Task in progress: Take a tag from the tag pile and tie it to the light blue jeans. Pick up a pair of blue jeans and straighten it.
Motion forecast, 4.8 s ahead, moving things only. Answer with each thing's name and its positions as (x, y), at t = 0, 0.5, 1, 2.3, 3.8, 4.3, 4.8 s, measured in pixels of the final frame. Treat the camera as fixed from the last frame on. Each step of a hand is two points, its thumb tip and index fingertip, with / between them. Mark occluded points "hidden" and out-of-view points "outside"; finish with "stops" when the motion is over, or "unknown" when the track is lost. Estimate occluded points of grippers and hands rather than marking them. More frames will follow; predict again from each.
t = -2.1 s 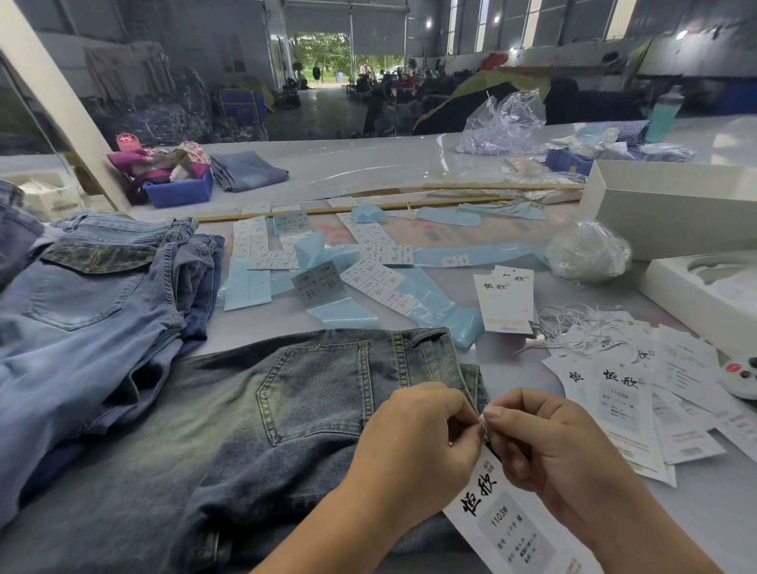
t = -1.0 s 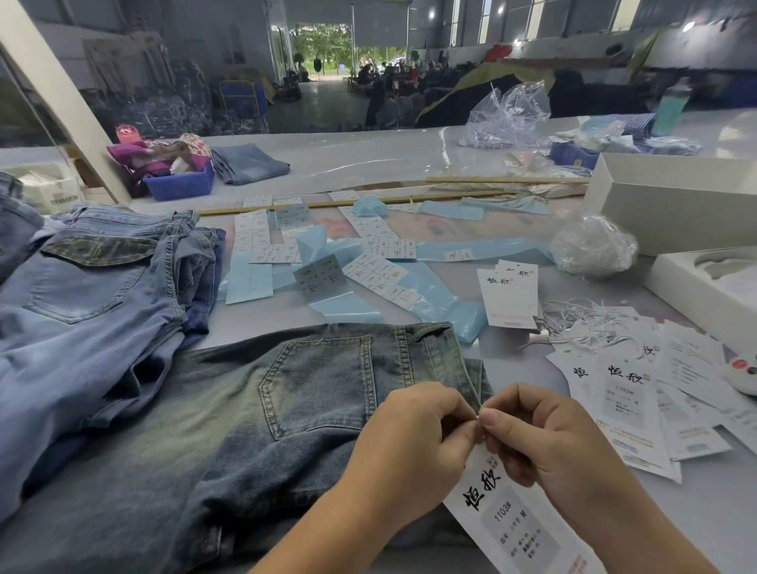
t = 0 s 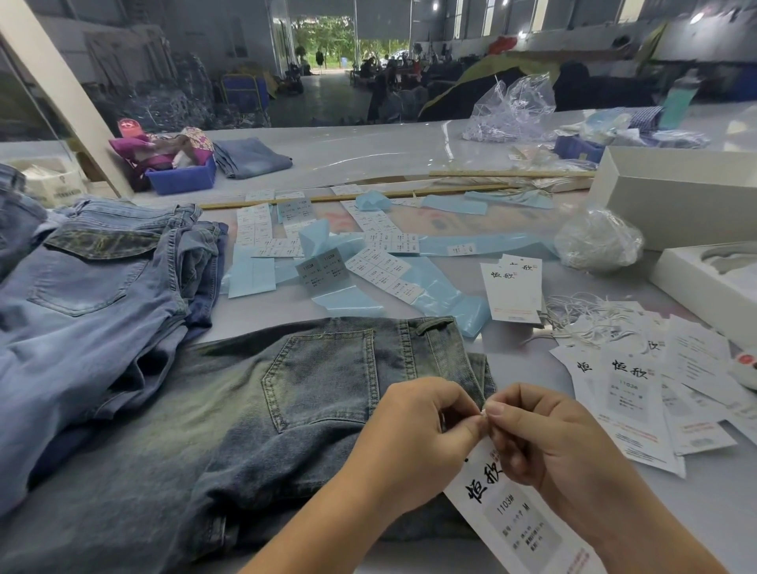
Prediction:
white paper hang tag: (513, 514) (515, 512) (488, 483) stops
blue jeans with camouflage pocket flap: (91, 314) (91, 314) (91, 314) (38, 283) (280, 439) (205, 440) (196, 451)
left hand: (489, 417)/(481, 425) (497, 418)/(474, 417) (328, 370)/(324, 357) (110, 316)/(99, 312) (219, 500)/(232, 390) (58, 512)/(126, 437) (48, 446)/outside
right hand: (482, 416)/(489, 425) (488, 415)/(499, 426) (415, 368)/(411, 374) (143, 266)/(178, 274) (433, 397)/(466, 349) (420, 373)/(409, 325) (177, 407)/(176, 385)

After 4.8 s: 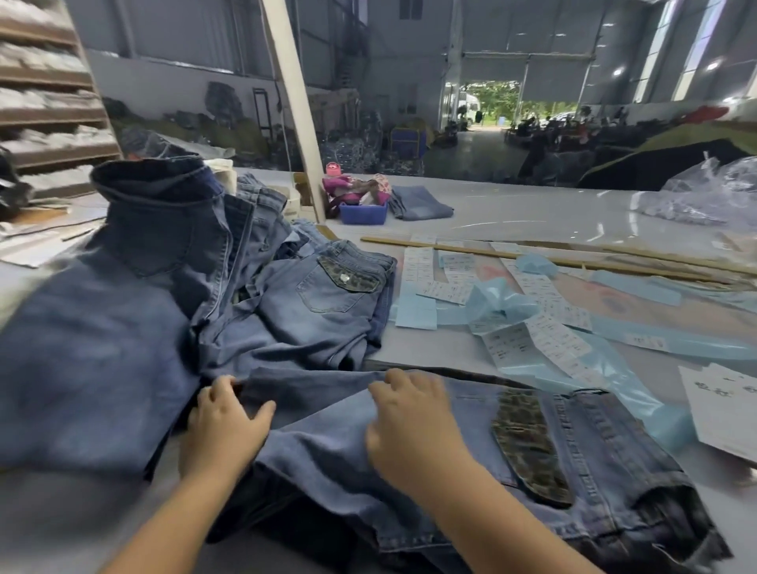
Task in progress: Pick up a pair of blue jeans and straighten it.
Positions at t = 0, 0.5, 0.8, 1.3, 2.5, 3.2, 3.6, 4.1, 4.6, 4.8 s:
blue jeans with camouflage pocket flap: (390, 462) (381, 447) (386, 454) (396, 431) (385, 436) (376, 436) (376, 437) (373, 427) (561, 437) (561, 437)
blue backing sheet of stickers: (568, 353) (568, 353) (568, 353) (568, 353) (568, 353) (568, 353) (568, 353) (568, 353) (556, 354) (551, 358)
left hand: (269, 407)/(239, 392) (259, 361)/(241, 357) (333, 391)/(311, 354) (599, 429)/(565, 434) (607, 454)/(569, 450) (541, 453)/(535, 458) (548, 430)/(544, 444) (540, 437)/(538, 447) (590, 365)/(590, 370) (611, 377)/(592, 377)
right hand: (378, 415)/(374, 395) (310, 419)/(323, 378) (364, 420)/(374, 399) (631, 468)/(657, 495) (606, 483)/(596, 463) (554, 436)/(553, 409) (553, 443)/(530, 404) (561, 432)/(552, 412) (608, 376)/(594, 362) (613, 387)/(597, 369)

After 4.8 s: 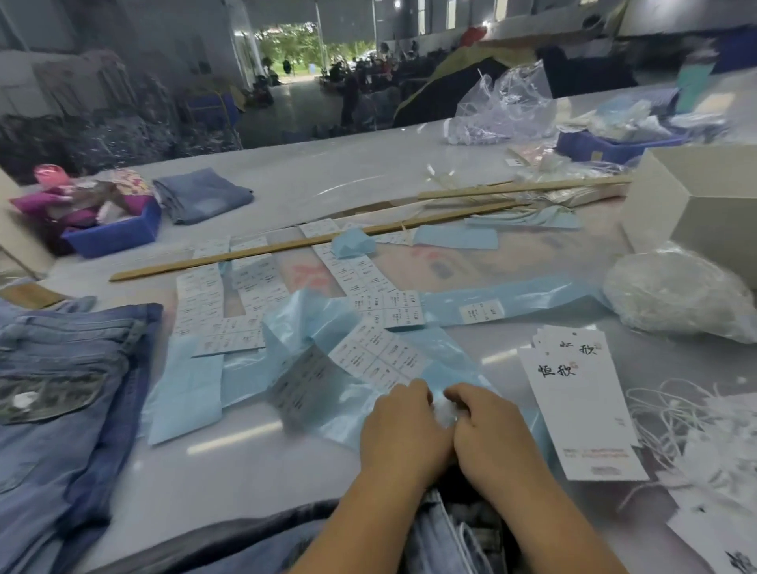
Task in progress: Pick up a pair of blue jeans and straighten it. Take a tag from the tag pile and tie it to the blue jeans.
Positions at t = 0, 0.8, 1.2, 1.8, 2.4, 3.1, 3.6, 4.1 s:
blue backing sheet of stickers: (396, 361) (386, 361) (385, 360) (407, 357) (405, 362) (405, 360) (376, 373) (376, 373)
small white size sticker: hidden hidden hidden hidden (422, 402) (435, 381) (445, 364) (588, 378)
left hand: (454, 402)/(435, 403) (435, 400)/(425, 410) (418, 401)/(423, 411) (436, 384)/(438, 389) (439, 391)/(432, 406) (397, 371)/(398, 399) (409, 346)/(417, 352) (554, 351)/(537, 380)
right hand: (458, 415)/(436, 390) (467, 401)/(449, 362) (443, 399)/(432, 372) (438, 371)/(455, 355) (441, 388)/(454, 352) (449, 388)/(446, 347) (457, 370)/(449, 363) (606, 358)/(588, 405)

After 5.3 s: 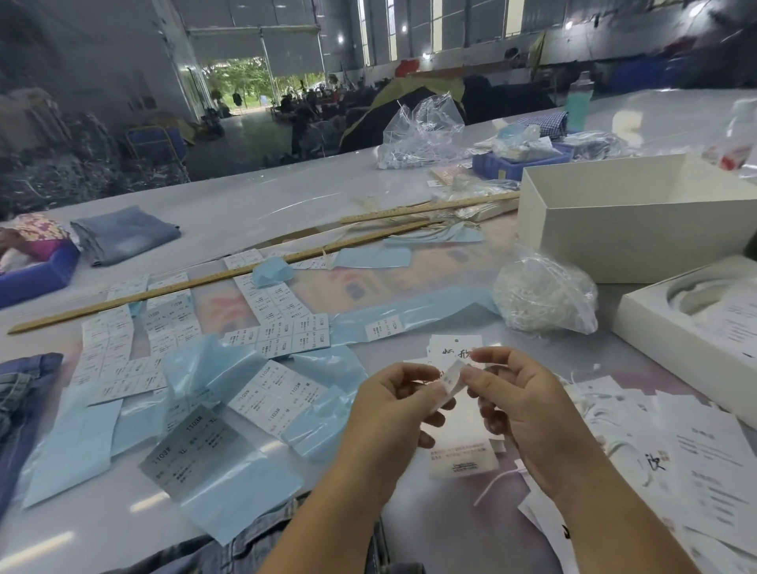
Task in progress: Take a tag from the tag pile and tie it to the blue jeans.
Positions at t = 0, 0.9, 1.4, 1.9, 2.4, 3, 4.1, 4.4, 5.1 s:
small white size sticker: (453, 378) (440, 389) (436, 399) (438, 410) (438, 410) (441, 412) (454, 417) (442, 397) (450, 403)
white paper hang tag: (459, 428) (459, 428) (459, 428) (459, 428) (459, 428) (441, 417) (457, 411) (444, 396) (454, 403)
left hand: (443, 385)/(440, 376) (421, 393)/(429, 403) (421, 391)/(423, 411) (426, 396)/(422, 418) (426, 403)/(415, 424) (428, 396)/(412, 422) (431, 390)/(418, 422) (414, 384)/(418, 419) (430, 392)/(429, 422)
right hand: (461, 369)/(465, 357) (460, 386)/(455, 396) (453, 391)/(453, 364) (456, 401)/(457, 362) (459, 403)/(456, 364) (448, 416)/(450, 402) (464, 396)/(462, 380) (501, 407)/(492, 402) (502, 438)/(481, 414)

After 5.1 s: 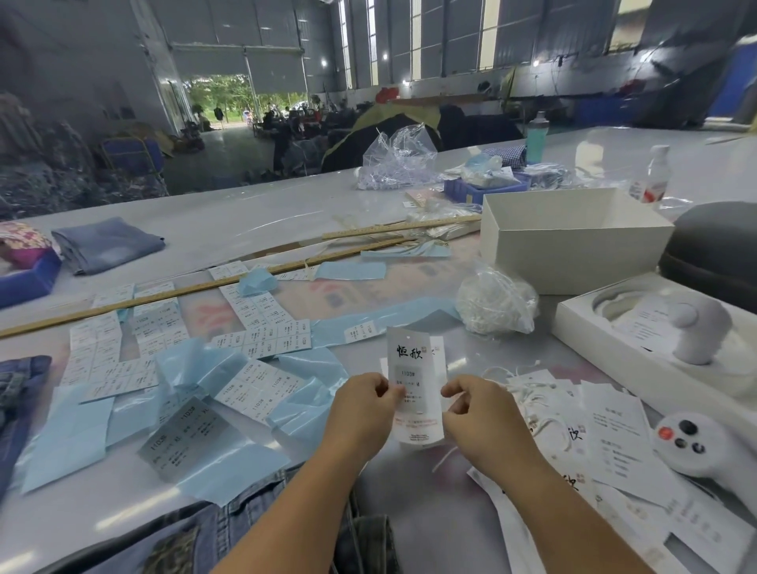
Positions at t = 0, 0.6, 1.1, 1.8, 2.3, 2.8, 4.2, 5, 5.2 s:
blue jeans with camouflage pocket flap: (201, 538) (201, 538) (201, 538) (201, 538) (201, 538) (201, 538) (201, 538) outside outside
small white size sticker: (413, 389) (375, 386) (385, 413) (377, 427) outside outside hidden hidden hidden
white paper hang tag: (415, 387) (369, 391) (380, 429) (360, 478) hidden hidden hidden hidden hidden
white tag string: hidden (447, 407) (445, 440) (424, 408) (306, 494) (278, 548) outside outside outside
left hand: (397, 381)/(396, 406) (363, 385)/(371, 400) (373, 413)/(381, 432) (354, 444)/(387, 415) outside/(314, 518) outside outside outside outside
right hand: (454, 417)/(438, 397) (448, 400)/(444, 401) (443, 452)/(442, 450) (439, 391)/(432, 409) (303, 492)/(301, 533) (281, 543)/outside outside outside outside

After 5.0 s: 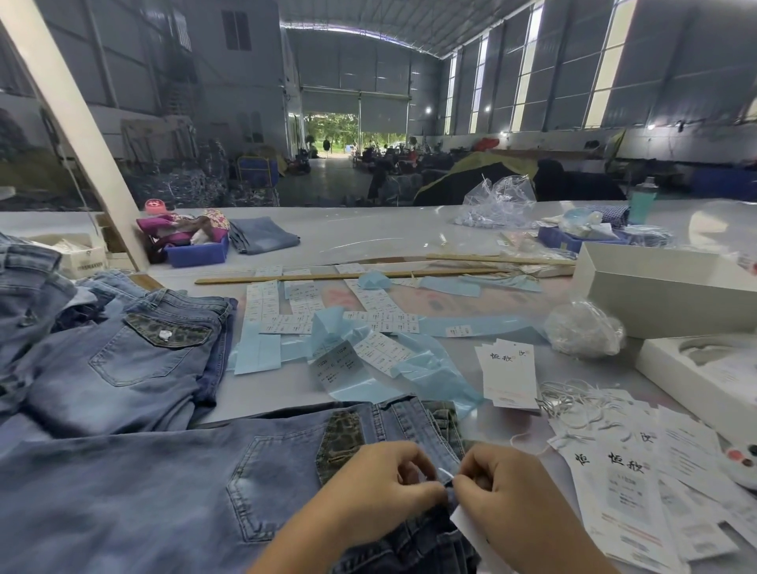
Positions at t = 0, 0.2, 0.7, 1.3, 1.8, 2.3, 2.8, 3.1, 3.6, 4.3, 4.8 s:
white paper hang tag: (475, 538) (476, 549) (461, 547) (456, 538) (456, 538) (451, 540) (448, 535) (447, 526) (456, 532) (481, 535) (482, 527)
white tag string: (447, 476) (451, 484) (444, 478) (445, 477) (446, 475) (440, 486) (436, 490) (436, 488) (442, 477) (452, 457) (465, 444)
left hand: (450, 485)/(436, 482) (448, 479)/(438, 484) (410, 475)/(430, 477) (444, 470)/(450, 476) (445, 469)/(451, 476) (427, 488)/(455, 491) (435, 490)/(456, 492) (436, 480)/(443, 491) (430, 462)/(417, 474) (432, 465)/(456, 453) (442, 437)/(458, 437)
right hand: (455, 484)/(464, 501) (456, 498)/(461, 513) (444, 488)/(452, 504) (442, 481)/(448, 479) (440, 478)/(439, 470) (434, 482)/(436, 476) (435, 474)/(440, 470) (436, 469)/(442, 467) (442, 474)/(448, 480) (475, 507)/(455, 488) (465, 466)/(469, 422)

